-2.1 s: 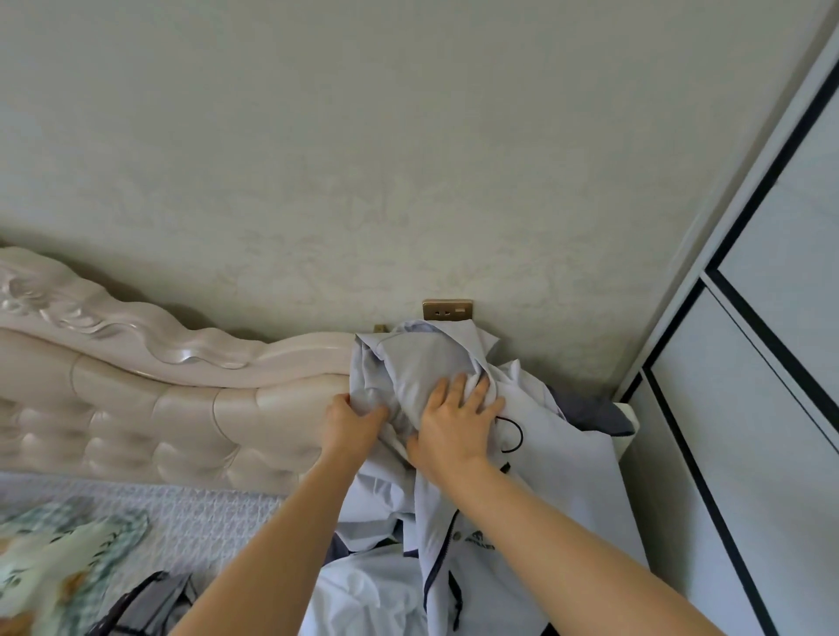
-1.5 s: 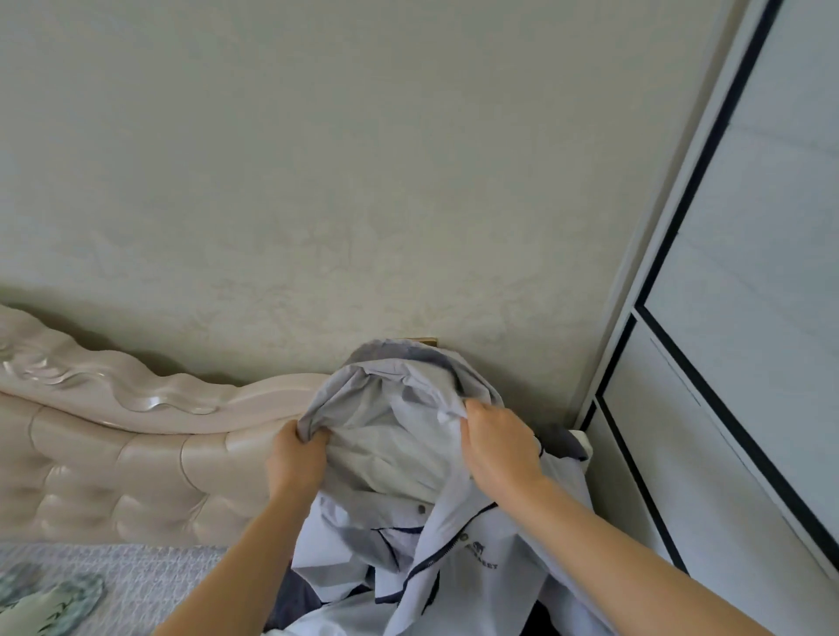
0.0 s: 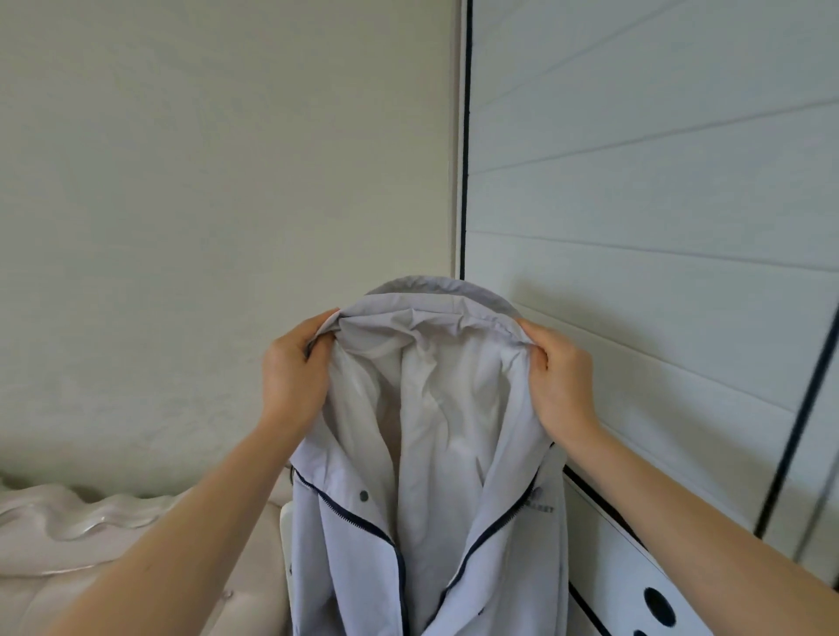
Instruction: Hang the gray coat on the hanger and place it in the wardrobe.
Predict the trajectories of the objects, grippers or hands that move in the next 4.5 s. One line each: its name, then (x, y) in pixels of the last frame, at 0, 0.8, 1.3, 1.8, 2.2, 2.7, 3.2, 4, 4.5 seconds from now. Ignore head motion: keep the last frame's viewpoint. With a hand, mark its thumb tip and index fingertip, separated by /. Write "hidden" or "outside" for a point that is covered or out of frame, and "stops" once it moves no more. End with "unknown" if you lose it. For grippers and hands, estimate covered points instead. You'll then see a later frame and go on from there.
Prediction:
light gray coat with black zipper: (426, 479) outside outside hidden hidden hidden hidden hidden hidden
left hand: (321, 339)/(345, 309) (458, 493)/(566, 473) outside unknown
right hand: (543, 349)/(518, 317) outside outside unknown

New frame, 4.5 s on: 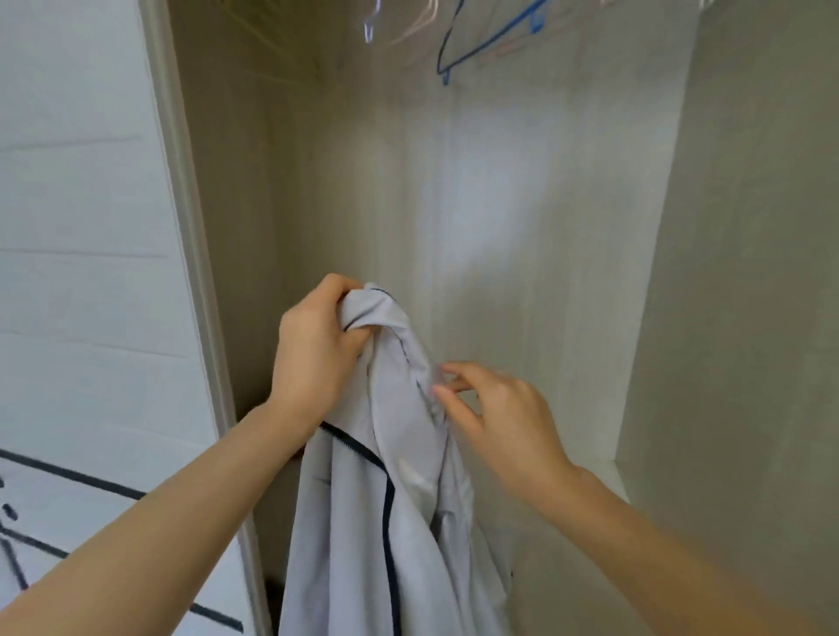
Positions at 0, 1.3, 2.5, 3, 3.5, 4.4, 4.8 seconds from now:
light gray coat with black zipper: (387, 485) (465, 262) (486, 240) (475, 237) (462, 258) (424, 423) (367, 462)
white wire hanger: hidden outside outside outside outside (522, 301) (461, 366)
left hand: (363, 322)/(363, 299) (479, 135)/(471, 106) (505, 125)/(495, 103) (492, 121)/(483, 96) (477, 121)/(467, 101) (379, 237)/(384, 233) (326, 277)/(326, 277)
right hand: (436, 386)/(441, 370) outside outside outside outside (556, 294)/(545, 294) (480, 360)/(476, 353)

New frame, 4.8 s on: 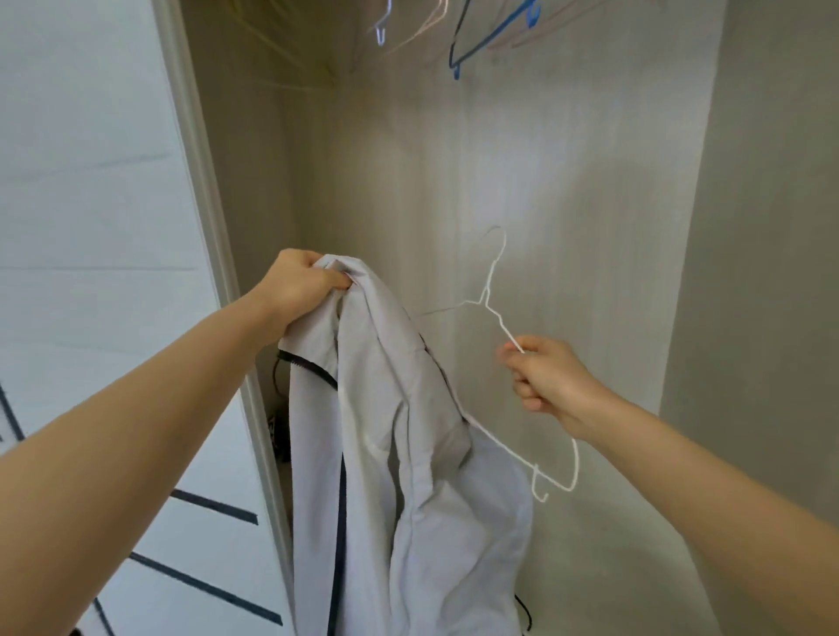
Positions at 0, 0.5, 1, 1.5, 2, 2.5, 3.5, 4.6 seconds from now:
light gray coat with black zipper: (393, 466) (366, 484) (364, 478) (377, 478) (388, 472) (388, 492) (373, 614) outside
white wire hanger: (485, 367) (488, 393) (488, 390) (497, 386) (489, 407) (458, 440) (413, 499) outside
left hand: (347, 282)/(347, 282) (357, 318)/(343, 318) (352, 319)/(335, 319) (357, 316)/(333, 317) (377, 323)/(353, 322) (394, 341)/(367, 336) (331, 390)/(293, 399) (45, 568)/(52, 502)
right hand: (505, 360)/(500, 353) (468, 330)/(462, 331) (498, 319)/(477, 321) (504, 319)/(484, 322) (492, 343)/(474, 349) (438, 374)/(441, 390) (382, 375)/(385, 405) (93, 462)/(95, 517)

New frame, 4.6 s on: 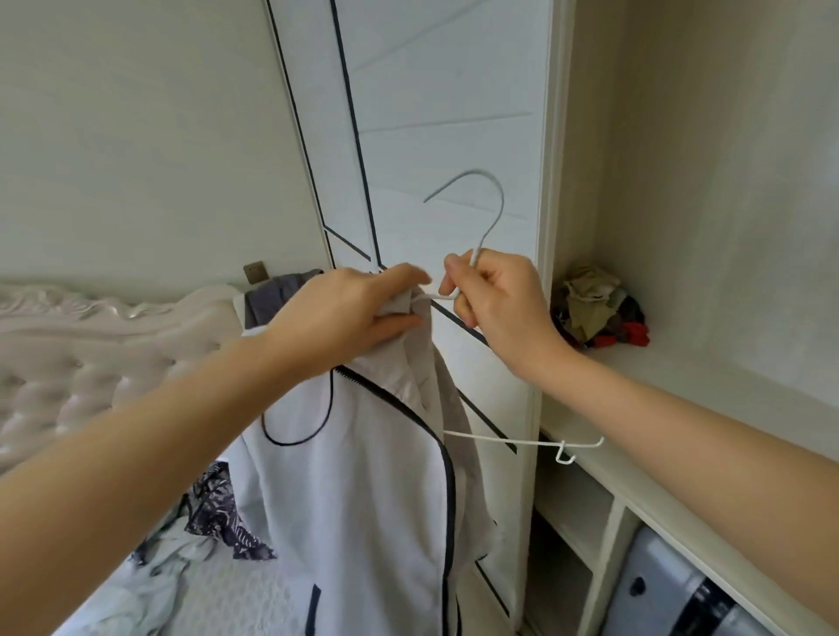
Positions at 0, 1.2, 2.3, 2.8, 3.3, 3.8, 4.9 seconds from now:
light gray coat with black zipper: (367, 472) (269, 496) (299, 486) (303, 480) (311, 444) (319, 447) (339, 473)
white wire hanger: (452, 367) (334, 324) (295, 351) (303, 405) (262, 327) (296, 326) (327, 355)
left hand: (425, 312)/(428, 275) (276, 301)/(277, 290) (227, 312)/(237, 301) (247, 363)/(251, 357) (204, 308)/(208, 296) (235, 297)/(242, 289) (188, 398)/(192, 388)
right hand: (451, 256)/(448, 295) (360, 495)/(346, 497) (433, 403)/(434, 404) (400, 368)/(412, 371) (374, 355)/(383, 322) (405, 350)/(416, 324) (387, 312)/(358, 295)

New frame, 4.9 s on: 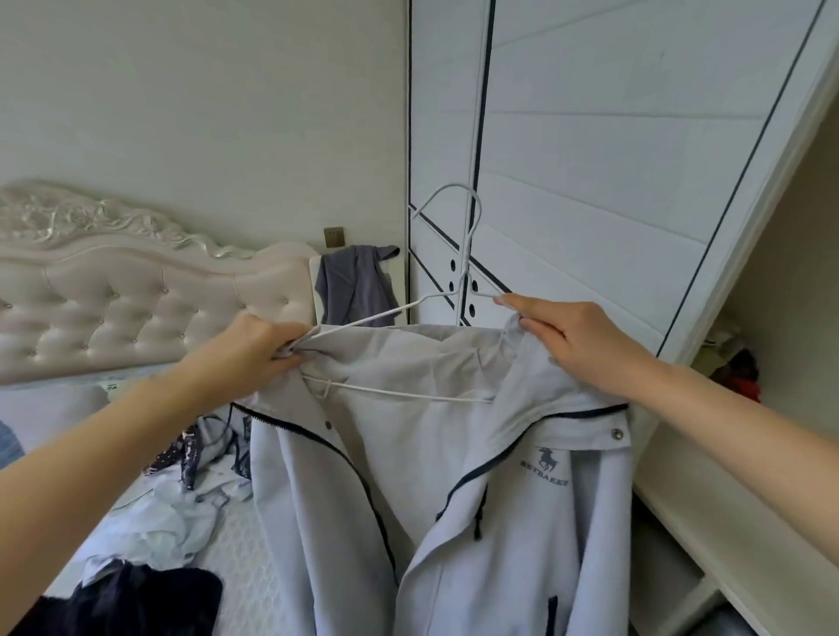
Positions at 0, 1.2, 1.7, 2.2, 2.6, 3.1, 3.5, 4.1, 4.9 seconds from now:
light gray coat with black zipper: (439, 479) (467, 445) (481, 455) (475, 442) (467, 443) (509, 433) (633, 451) outside outside
white wire hanger: (446, 348) (478, 307) (479, 331) (497, 334) (466, 310) (517, 308) (641, 304) outside outside
left hand: (296, 359)/(301, 349) (444, 390)/(439, 394) (450, 309)/(440, 292) (455, 291)/(449, 291) (433, 290)/(425, 290) (483, 269)/(472, 263) (602, 247)/(595, 233) outside outside
right hand: (524, 316)/(496, 290) (548, 301)/(531, 280) (561, 310)/(546, 297) (586, 278)/(575, 259) (531, 368)/(511, 350) (635, 326)/(637, 337) (810, 338)/outside outside unknown

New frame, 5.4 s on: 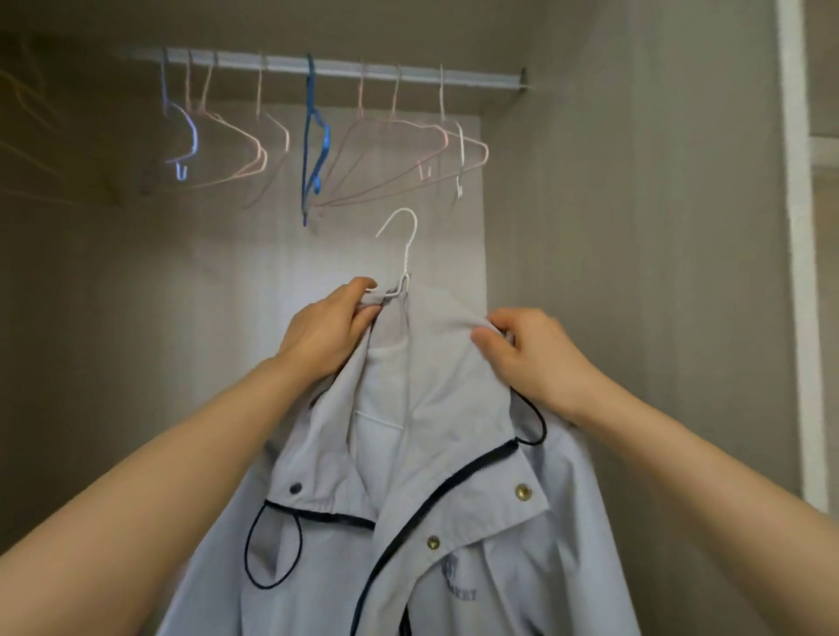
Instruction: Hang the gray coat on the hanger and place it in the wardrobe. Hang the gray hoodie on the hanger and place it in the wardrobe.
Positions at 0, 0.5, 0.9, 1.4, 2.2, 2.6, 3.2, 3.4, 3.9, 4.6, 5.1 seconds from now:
light gray coat with black zipper: (400, 485) (492, 461) (505, 415) (528, 344) (517, 295) (512, 306) (500, 345) (494, 363) (509, 359) hidden hidden
white wire hanger: (391, 341) (466, 328) (477, 285) (498, 190) (479, 98) (477, 126) (466, 125) (466, 125) (466, 125) hidden hidden
left hand: (377, 303)/(373, 284) (459, 287)/(450, 286) (468, 239)/(481, 197) (483, 206)/(449, 142) (539, 237)/(498, 170) (525, 252)/(497, 269) (497, 267)/(489, 276) (490, 307)/(482, 302) (362, 428)/(366, 407) outside unknown
right hand: (476, 329)/(493, 354) (552, 304)/(572, 331) (567, 249)/(587, 268) (568, 160)/(581, 171) (519, 91)/(526, 80) (507, 124)/(522, 119) (499, 189)/(508, 145) (507, 246)/(508, 198) (434, 409)/(429, 360) outside unknown

